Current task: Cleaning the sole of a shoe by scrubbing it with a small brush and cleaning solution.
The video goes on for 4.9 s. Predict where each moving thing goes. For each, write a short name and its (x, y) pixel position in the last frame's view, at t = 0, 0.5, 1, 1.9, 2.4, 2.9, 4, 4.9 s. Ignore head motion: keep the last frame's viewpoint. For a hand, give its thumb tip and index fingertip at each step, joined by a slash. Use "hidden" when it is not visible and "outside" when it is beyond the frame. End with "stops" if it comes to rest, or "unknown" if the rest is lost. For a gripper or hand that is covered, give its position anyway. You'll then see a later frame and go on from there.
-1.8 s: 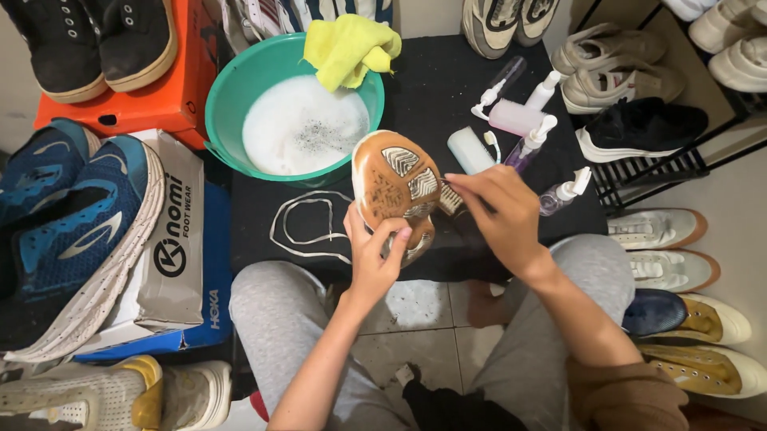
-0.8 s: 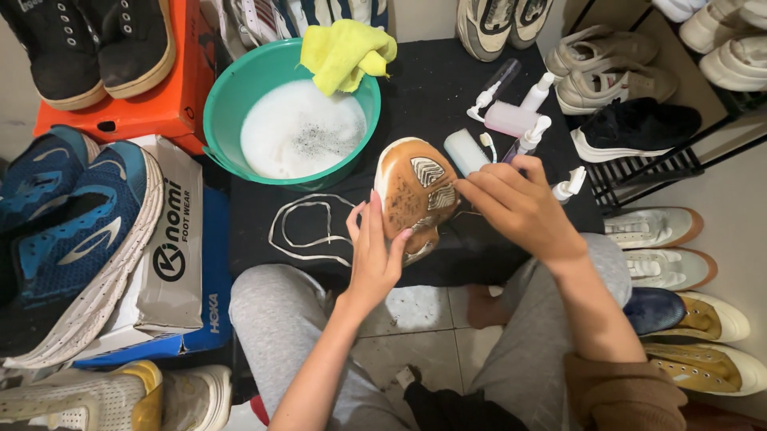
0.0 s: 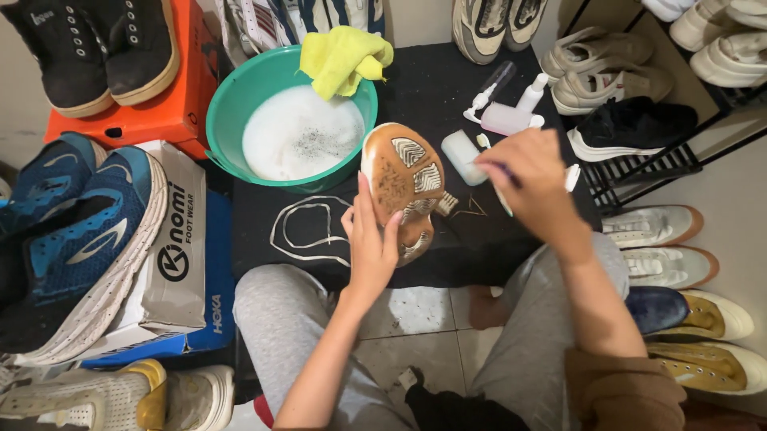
thin wooden toothpick: (471, 164) (436, 169) (432, 179) (431, 171) (430, 172) (433, 173) (440, 166) (435, 173)
left hand: (401, 212)/(360, 174) (403, 215)/(364, 178) (410, 221)/(374, 181) (403, 220)/(364, 183) (403, 219)/(364, 183) (408, 222)/(372, 184) (404, 219)/(363, 182) (407, 222)/(370, 185)
right hand: (479, 162)/(475, 160) (441, 167)/(440, 161) (437, 175)/(435, 173) (450, 167)/(432, 166) (441, 170)/(433, 168) (437, 169)/(431, 167) (451, 164)/(446, 165) (439, 170)/(440, 171)

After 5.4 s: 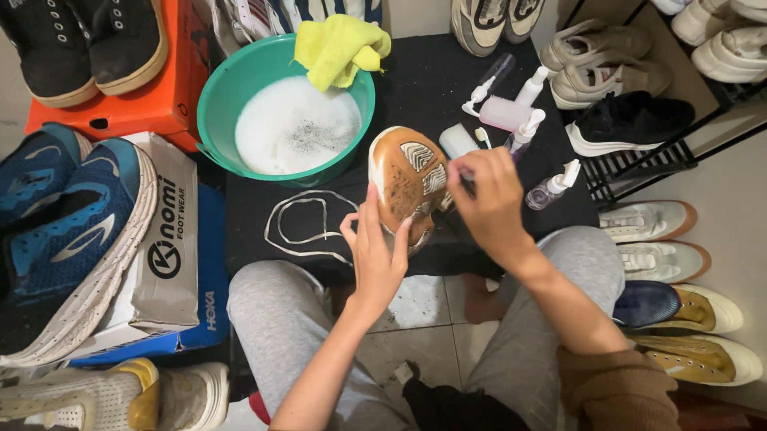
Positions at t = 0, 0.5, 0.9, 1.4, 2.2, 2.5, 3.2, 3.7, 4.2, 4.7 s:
sneaker with tan rubber sole: (409, 184) (405, 188) (407, 187) (416, 188) (393, 180) (378, 180) (399, 187) (418, 192) stops
thin wooden toothpick: (447, 164) (441, 169) (447, 164) (446, 167) hidden hidden (473, 168) (452, 173) stops
left hand: (411, 220)/(372, 183) (408, 223)/(368, 186) (409, 221)/(369, 184) (414, 224)/(377, 188) (394, 215)/(352, 180) (376, 206)/(327, 171) (392, 217)/(352, 176) (404, 231)/(373, 188) (408, 230)/(380, 188) (410, 230)/(381, 187)
right hand: (450, 160)/(454, 165) (443, 165)/(445, 170) (450, 162)/(452, 167) (455, 156)/(457, 161) (492, 140)/(500, 120) (477, 181)/(475, 181) (490, 164)/(486, 152) (470, 172)/(458, 169) (465, 180)/(460, 173) (467, 182)/(465, 177)

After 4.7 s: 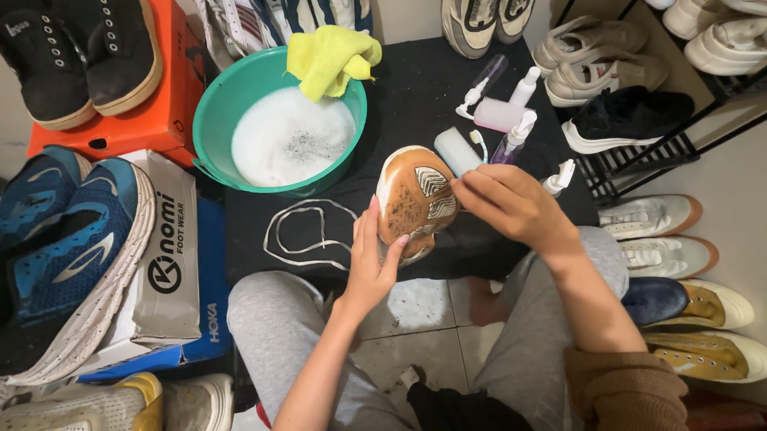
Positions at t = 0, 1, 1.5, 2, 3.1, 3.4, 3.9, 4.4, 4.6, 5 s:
thin wooden toothpick: (447, 184) (445, 185) (445, 197) (455, 164) (443, 182) (445, 178) (466, 161) (435, 183) (440, 184) (450, 185)
left hand: (405, 238)/(375, 196) (405, 238)/(374, 197) (410, 240)/(384, 197) (395, 231)/(361, 186) (400, 236)/(366, 193) (407, 241)/(377, 197) (402, 237)/(370, 193) (391, 231)/(356, 188) (396, 234)/(363, 191) (403, 239)/(376, 196)
right hand: (457, 190)/(456, 185) (458, 191)/(452, 184) (454, 204)/(453, 214) (465, 167)/(460, 163) (449, 183)/(451, 183) (450, 175)/(451, 180) (469, 158)/(469, 157) (444, 180)/(445, 178) (446, 182)/(450, 186) (456, 182)/(458, 187)

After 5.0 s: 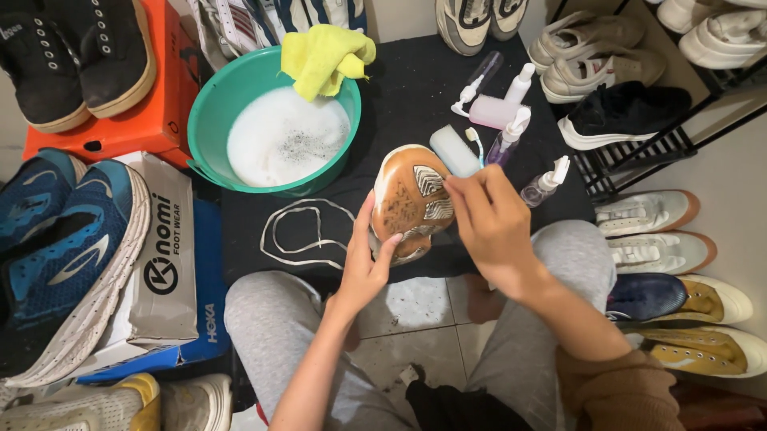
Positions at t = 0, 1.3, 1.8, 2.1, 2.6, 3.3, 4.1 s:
sneaker with tan rubber sole: (412, 200) (405, 198) (396, 196) (394, 196) (395, 196) (389, 217) (382, 228)
thin wooden toothpick: (442, 182) (463, 157) (438, 170) (429, 176) (429, 174) (436, 181) (430, 209)
left hand: (397, 237)/(370, 194) (389, 233)/(360, 189) (381, 229)/(349, 184) (381, 229)/(347, 183) (381, 230)/(347, 185) (376, 217)/(372, 170) (367, 214)/(371, 178)
right hand: (448, 179)/(450, 184) (469, 159)/(472, 162) (448, 172)/(448, 169) (441, 177)/(437, 176) (455, 167)/(437, 167) (446, 178)/(438, 183) (437, 220)/(433, 211)

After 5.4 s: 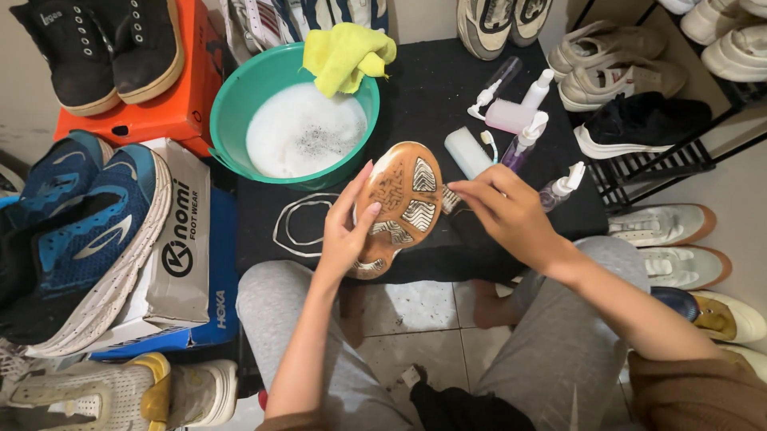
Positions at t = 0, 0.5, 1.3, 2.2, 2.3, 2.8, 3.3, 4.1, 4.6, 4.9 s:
sneaker with tan rubber sole: (400, 206) (406, 204) (358, 184) (360, 187) (366, 188) (392, 194) (397, 199) (404, 212) stops
thin wooden toothpick: (443, 186) (441, 186) (481, 183) (454, 181) (450, 181) (431, 180) (427, 195) (429, 200) (430, 191) (433, 185)
left hand: (380, 207)/(371, 169) (391, 214)/(377, 177) (340, 198)/(303, 170) (358, 199)/(329, 173) (368, 200)/(340, 178) (397, 218)/(372, 212) (404, 224)/(377, 222) (425, 236)/(401, 219) (417, 235)/(399, 223) (411, 234)/(399, 225)
right hand: (460, 189)/(454, 184) (449, 194)/(447, 187) (488, 168)/(483, 165) (487, 196)/(491, 193) (484, 187)/(490, 178) (438, 187)/(436, 179) (431, 202)/(430, 199) (437, 197)/(433, 200) (434, 192)/(430, 200) (439, 188)/(434, 194)

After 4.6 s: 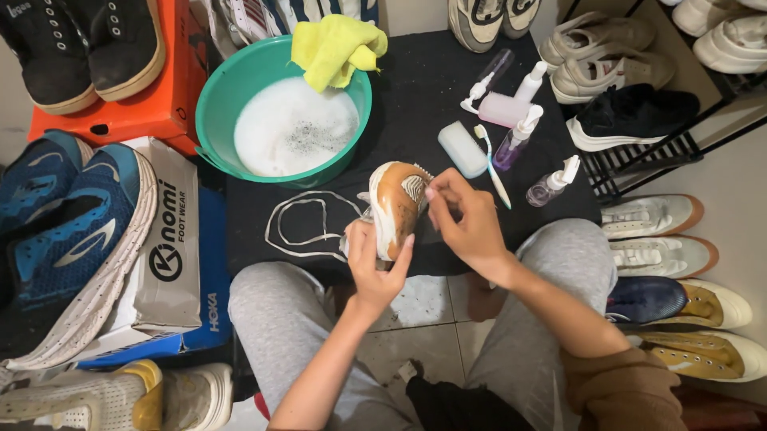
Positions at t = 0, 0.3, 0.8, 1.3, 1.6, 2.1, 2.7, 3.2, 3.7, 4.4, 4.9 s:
sneaker with tan rubber sole: (397, 208) (399, 207) (409, 208) (389, 196) (385, 194) (386, 193) (392, 200) (395, 203) (397, 206) (394, 202) (394, 200)
thin wooden toothpick: (425, 190) (429, 185) (437, 172) (432, 168) (432, 166) (430, 187) (426, 192) (430, 192) (425, 190) (422, 181) (429, 173)
left hand: (413, 235)/(394, 224) (407, 234)/(394, 226) (416, 238)/(401, 225) (391, 223)/(372, 202) (377, 215)/(356, 186) (373, 213)/(352, 186) (394, 228)/(368, 221) (399, 230)/(372, 227) (406, 233)/(383, 233) (398, 232)/(378, 227) (386, 227)/(369, 218)
right hand: (430, 192)/(426, 200) (435, 188)/(430, 193) (443, 170)/(439, 176) (439, 175)/(439, 175) (438, 173)/(437, 170) (432, 190)/(436, 195) (431, 198)/(434, 207) (435, 200)/(434, 208) (428, 193)/(425, 199) (428, 187)/(423, 191) (436, 174)/(430, 182)

